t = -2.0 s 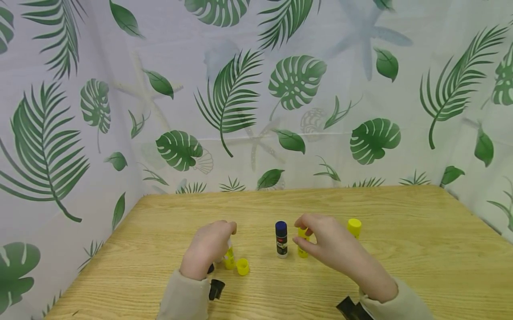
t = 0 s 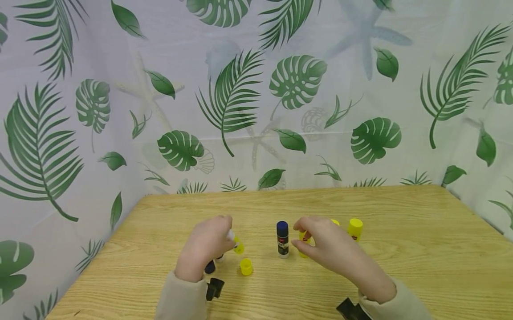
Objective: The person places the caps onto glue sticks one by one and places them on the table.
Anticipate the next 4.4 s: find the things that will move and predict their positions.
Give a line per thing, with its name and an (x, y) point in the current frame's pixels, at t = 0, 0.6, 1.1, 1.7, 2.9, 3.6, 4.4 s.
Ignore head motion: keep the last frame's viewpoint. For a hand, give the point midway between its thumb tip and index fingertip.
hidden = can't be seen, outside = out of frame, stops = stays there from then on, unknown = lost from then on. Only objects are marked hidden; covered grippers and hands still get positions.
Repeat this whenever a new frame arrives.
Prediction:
yellow glue stick: (236, 242) (238, 229) (243, 222) (240, 219) (239, 227) (241, 230) (242, 232)
yellow glue stick cap: (246, 267) (246, 267) (246, 267) (246, 267) (246, 267) (247, 270) (253, 279)
left hand: (242, 233) (245, 226) (252, 220) (249, 217) (251, 218) (252, 222) (253, 225)
right hand: (298, 233) (297, 233) (295, 234) (271, 231) (251, 256) (254, 265) (262, 269)

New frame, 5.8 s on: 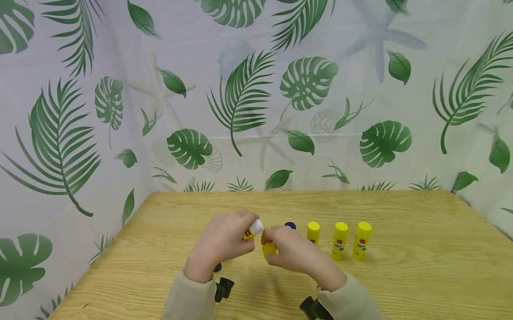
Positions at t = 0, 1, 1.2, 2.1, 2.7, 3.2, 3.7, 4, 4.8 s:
yellow glue stick cap: (269, 250) (271, 233) (271, 231) (270, 228) (270, 227) (269, 228) stops
right hand: (273, 243) (274, 229) stops

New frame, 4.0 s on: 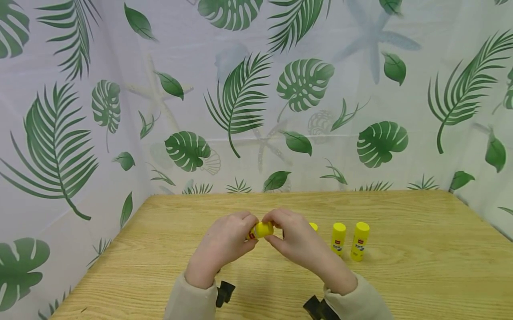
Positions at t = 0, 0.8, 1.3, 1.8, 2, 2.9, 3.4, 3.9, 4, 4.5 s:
yellow glue stick: (252, 234) (254, 234) (256, 233) (256, 233) (256, 233) (257, 232) (253, 229) (249, 228) (250, 227) (260, 221)
yellow glue stick cap: (264, 229) (263, 230) (264, 229) (264, 228) (265, 228) (267, 223) (261, 219) (255, 213) (257, 212) (260, 205)
left hand: (264, 228) (265, 226) (266, 226) (268, 226) (268, 226) (272, 222) (267, 217) (265, 210) (267, 209) (270, 204)
right hand: (271, 227) (271, 227) (270, 226) (270, 224) (270, 224) (271, 219) (273, 218) (283, 218) (285, 218) (288, 217)

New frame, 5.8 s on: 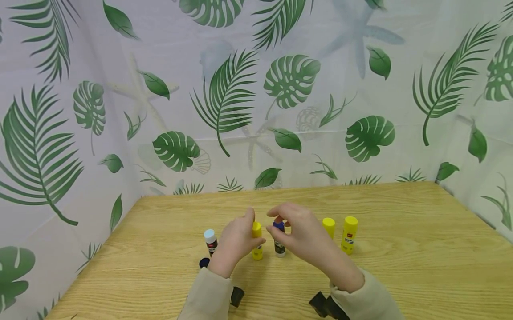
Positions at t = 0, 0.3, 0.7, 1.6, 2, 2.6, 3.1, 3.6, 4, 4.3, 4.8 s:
dark blue glue stick: (212, 244) (212, 244) (212, 244) (212, 244) (212, 244) (212, 244) (212, 244) (216, 249) (227, 238) (211, 234) (120, 230)
left hand: (268, 226) (267, 226) (266, 226) (264, 220) (253, 209) (234, 214) (227, 231) (227, 235) (235, 230) (230, 227) (211, 223)
right hand: (275, 218) (275, 219) (274, 219) (273, 220) (273, 221) (272, 222) (270, 221) (269, 223) (267, 228) (262, 234) (239, 243)

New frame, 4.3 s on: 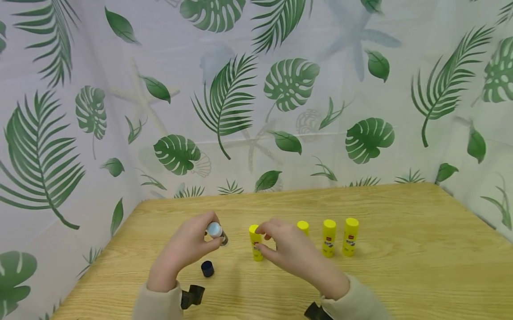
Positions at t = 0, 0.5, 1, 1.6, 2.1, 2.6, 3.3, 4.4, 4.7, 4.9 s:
dark blue glue stick: (218, 233) (135, 229) (114, 228) (136, 237) (125, 247) (133, 248) (199, 241) (221, 245) stops
dark blue glue stick cap: (208, 268) (208, 268) (208, 268) (208, 273) (215, 280) (236, 263) (278, 246) (266, 234) stops
left hand: (231, 229) (213, 226) (212, 218) (213, 222) (215, 222) (222, 221) (252, 226) (264, 232) stops
right hand: (264, 236) (240, 245) (217, 251) (218, 267) (224, 269) (242, 256) (279, 242) (274, 230) stops

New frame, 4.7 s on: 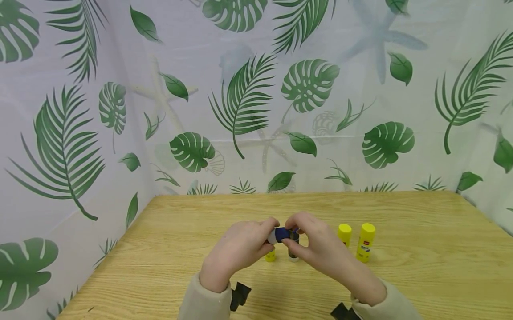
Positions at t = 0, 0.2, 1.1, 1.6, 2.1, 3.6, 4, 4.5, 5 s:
dark blue glue stick: (272, 237) (271, 237) (268, 238) (269, 237) (269, 239) (246, 238) (243, 244) stops
dark blue glue stick cap: (282, 235) (282, 234) (279, 235) (279, 234) (280, 234) (246, 224) (241, 229) (238, 231) (238, 233)
left hand: (280, 233) (280, 233) (282, 234) (282, 233) (283, 233) (256, 224) (252, 229) stops

